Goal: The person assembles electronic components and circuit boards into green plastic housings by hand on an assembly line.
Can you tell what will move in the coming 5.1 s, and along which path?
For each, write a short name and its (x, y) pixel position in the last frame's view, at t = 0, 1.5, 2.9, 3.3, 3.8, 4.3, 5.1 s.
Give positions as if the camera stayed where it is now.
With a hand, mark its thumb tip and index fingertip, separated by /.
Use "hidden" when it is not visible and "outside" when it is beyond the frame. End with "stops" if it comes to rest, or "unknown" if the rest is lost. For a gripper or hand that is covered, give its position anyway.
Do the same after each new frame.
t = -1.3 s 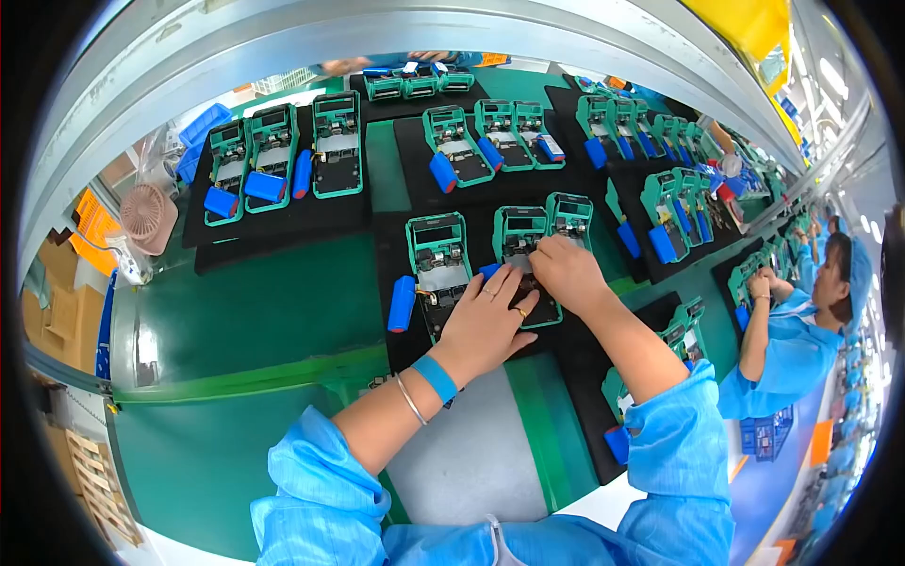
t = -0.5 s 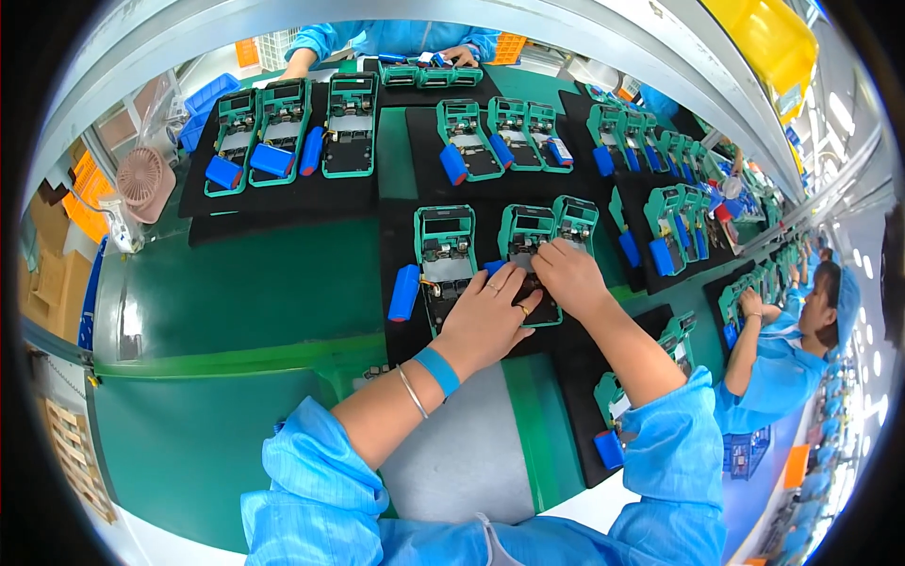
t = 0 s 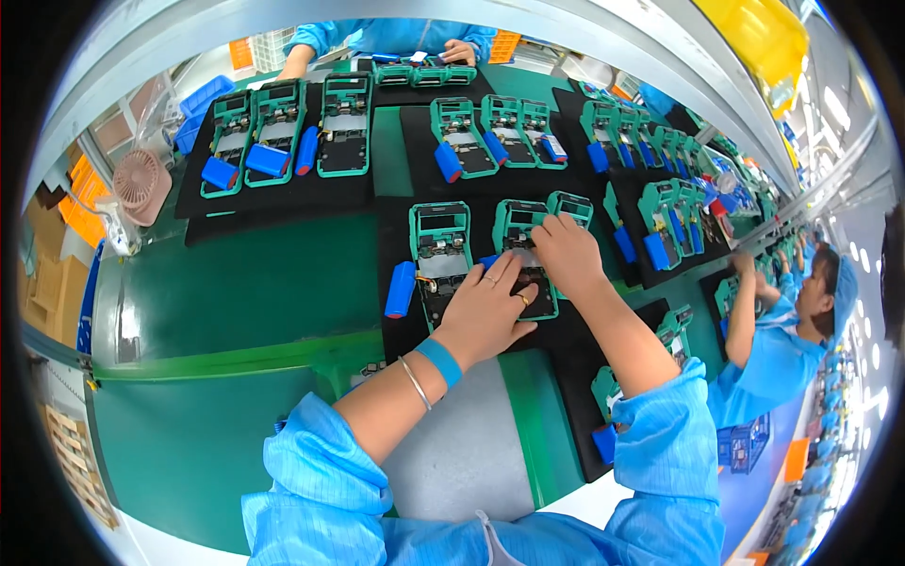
blue battery pack: hidden (576, 274) (576, 274) (581, 278) (562, 260) (553, 268) (555, 271)
left hand: (528, 325)/(534, 286) (516, 320)/(528, 283) (514, 318)/(523, 282) (561, 305)/(566, 270) (562, 250)/(545, 229) (555, 322)/(563, 288) (552, 312)/(563, 291)
right hand: (542, 248)/(541, 241) (450, 405)/(435, 394) (461, 413)/(461, 406) (482, 417)/(481, 411) (587, 253)/(589, 250) (570, 254)/(570, 252) (573, 247)/(570, 238)

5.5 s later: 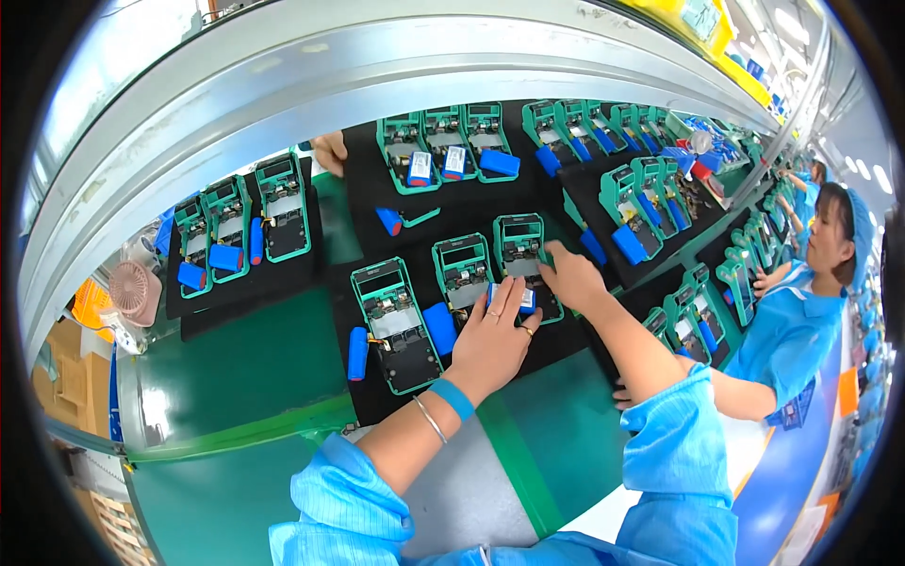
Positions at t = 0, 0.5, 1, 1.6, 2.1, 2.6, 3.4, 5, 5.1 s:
black foam tray with three green housings: (455, 304) (455, 304) (455, 304) (522, 389) (615, 388) (642, 363) stops
black foam tray with three green housings: (441, 158) (441, 158) (441, 158) (441, 158) (441, 158) (441, 158) (432, 189) (401, 304) (401, 304)
blue battery pack: (515, 299) (517, 296) (517, 296) (578, 376) (661, 362) (677, 340) stops
blue battery pack: (419, 170) (419, 170) (419, 170) (419, 170) (419, 170) (419, 170) (440, 201) (345, 371) (333, 380)
blue battery pack: (454, 163) (454, 163) (454, 163) (454, 163) (454, 163) (454, 163) (471, 185) (437, 326) (437, 326)
blue battery pack: (499, 164) (499, 164) (499, 164) (499, 164) (499, 164) (499, 164) (509, 175) (501, 300) (501, 300)
left hand: (523, 338)/(539, 308) (525, 320)/(503, 280) (335, 389)/(319, 359) (405, 446)/(373, 394) (551, 472)/(515, 421) (433, 316)/(427, 302) (399, 266)/(397, 270) (396, 378)/(379, 336) (374, 377)/(353, 342)
right hand: (545, 269)/(557, 258) (563, 268)/(563, 257) (579, 310)/(576, 297) (630, 392)/(623, 372) (695, 392)/(702, 375) (558, 261)/(560, 239) (539, 355)/(529, 334) (432, 447)/(429, 440) (429, 430)/(422, 424)

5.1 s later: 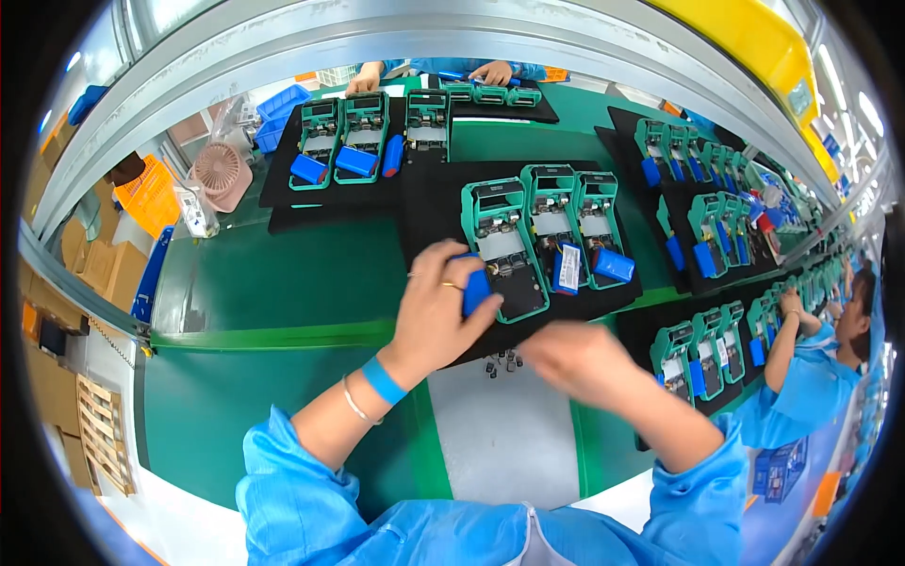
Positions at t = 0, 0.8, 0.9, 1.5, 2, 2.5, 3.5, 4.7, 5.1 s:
blue battery pack: (474, 287) (469, 272) (470, 273) (449, 274) (430, 275) stops
blue battery pack: (567, 269) (567, 269) (567, 269) (567, 269) (575, 263) (528, 259) hidden hidden hidden
left hand: (491, 302)/(489, 262) (521, 327)/(526, 285) (523, 325)/(528, 283) (478, 311)/(481, 269) (567, 303)/(590, 259) (526, 280)/(524, 245) (549, 290)/(556, 247) stops
right hand: (530, 363)/(526, 355) (531, 246)/(530, 242) (532, 239)/(530, 234) (530, 367)/(527, 360) (523, 369)/(530, 361) (538, 374)/(537, 370) (540, 379)/(534, 372) (561, 226)/(557, 219) (563, 226)/(558, 217)

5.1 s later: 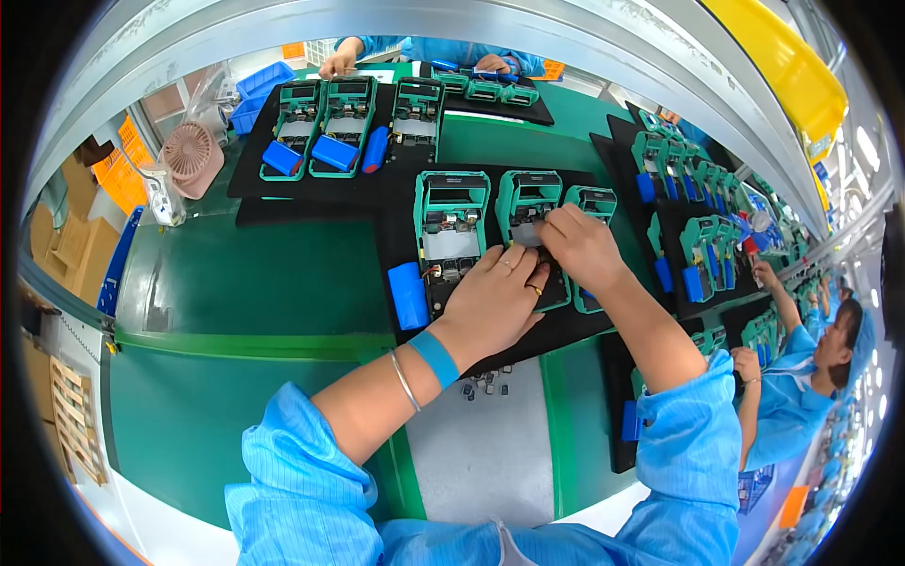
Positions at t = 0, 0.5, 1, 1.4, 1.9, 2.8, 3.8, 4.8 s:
black foam tray with three green housings: (509, 255) (509, 255) (509, 255) (509, 255) (509, 255) (509, 255) (509, 255) (520, 273)
blue battery pack: hidden hidden (486, 260) (492, 278) (492, 278) (492, 278) (492, 278) (496, 287)
blue battery pack: (602, 288) (602, 288) (602, 288) (601, 294) (572, 255) (554, 251) (562, 246) (570, 269)
left hand: (534, 313)/(541, 266) (527, 314)/(535, 265) (531, 309)/(535, 264) (595, 310)/(607, 277) (577, 311)/(586, 255) (571, 320)/(575, 275) (569, 295)/(585, 266) (394, 332)/(392, 298)
right hand: (552, 242)/(548, 233) (550, 262)/(558, 262) (509, 396)/(505, 389) (484, 395)/(479, 387) (527, 390)/(529, 387) (593, 260)/(595, 257) (598, 256)/(605, 244) (612, 260)/(606, 261)

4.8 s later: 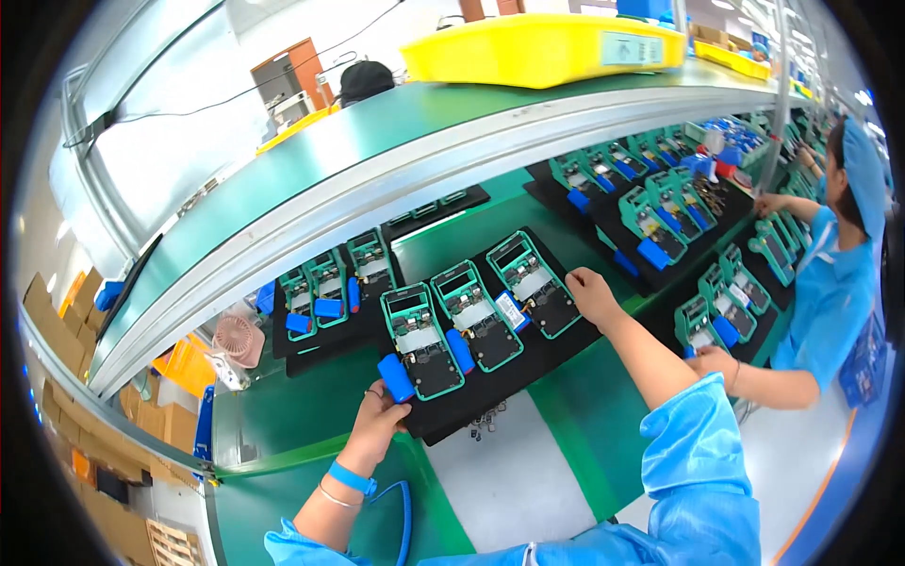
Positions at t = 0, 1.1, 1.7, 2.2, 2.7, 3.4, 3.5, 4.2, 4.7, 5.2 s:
black foam tray with three green housings: (478, 333) (616, 420) (637, 386) (649, 363) stops
blue battery pack: (396, 378) (548, 477) (608, 414) (629, 412) stops
blue battery pack: (460, 351) (605, 443) (646, 407) (674, 379) stops
blue battery pack: (512, 311) (644, 398) (678, 365) (701, 340) stops
left hand: (408, 407)/(402, 385) (550, 497)/(532, 468) (601, 433)/(595, 405) (470, 393)/(451, 365) (463, 396)/(449, 372) (469, 399)/(452, 374) (470, 400)/(452, 374) (466, 405)/(451, 377) (448, 407)/(434, 380) (465, 378)/(448, 347)
right hand: (567, 278)/(568, 281) (669, 393)/(685, 365) (651, 380)/(657, 358) (495, 418)/(495, 414) (509, 430)/(504, 426) (460, 348)/(452, 346) (461, 348)/(451, 346) (447, 349)/(443, 344) (532, 405)/(528, 397) (517, 411)/(512, 403)

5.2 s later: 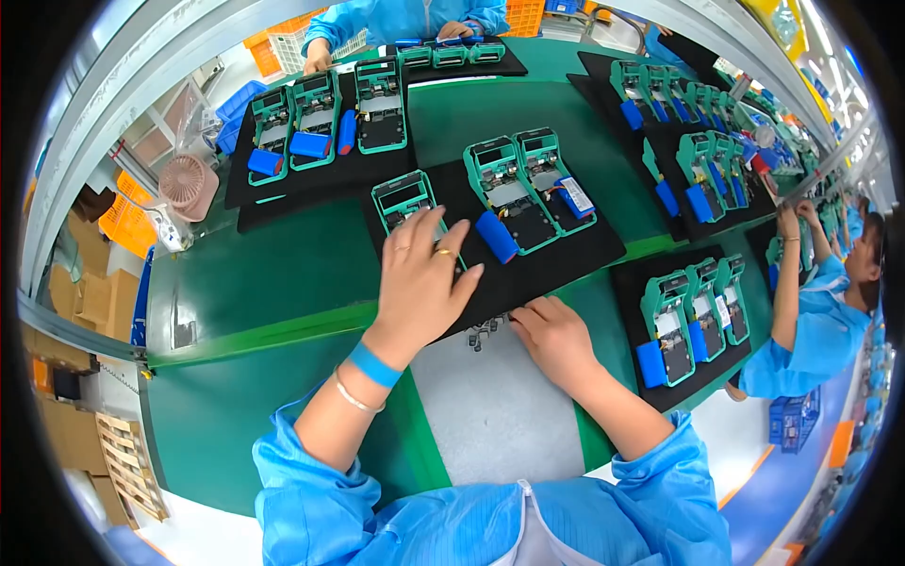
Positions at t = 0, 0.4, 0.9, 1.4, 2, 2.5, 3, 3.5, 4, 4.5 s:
left hand: (474, 269)/(463, 223) (535, 254)/(531, 215) (523, 265)/(523, 229) (521, 269)/(521, 234) (524, 270)/(524, 233) (525, 268)/(523, 233) (523, 269)/(522, 234) (523, 263)/(524, 227) (523, 264)/(524, 229) (532, 258)/(527, 227)
right hand: (519, 326)/(518, 315) (529, 349)/(520, 344) (519, 359)/(512, 349) (528, 223)/(529, 219) (521, 211)/(519, 205) (520, 198)/(514, 191) (514, 195)/(508, 187) (505, 329)/(499, 321) (489, 352)/(489, 344) (496, 369)/(492, 363)

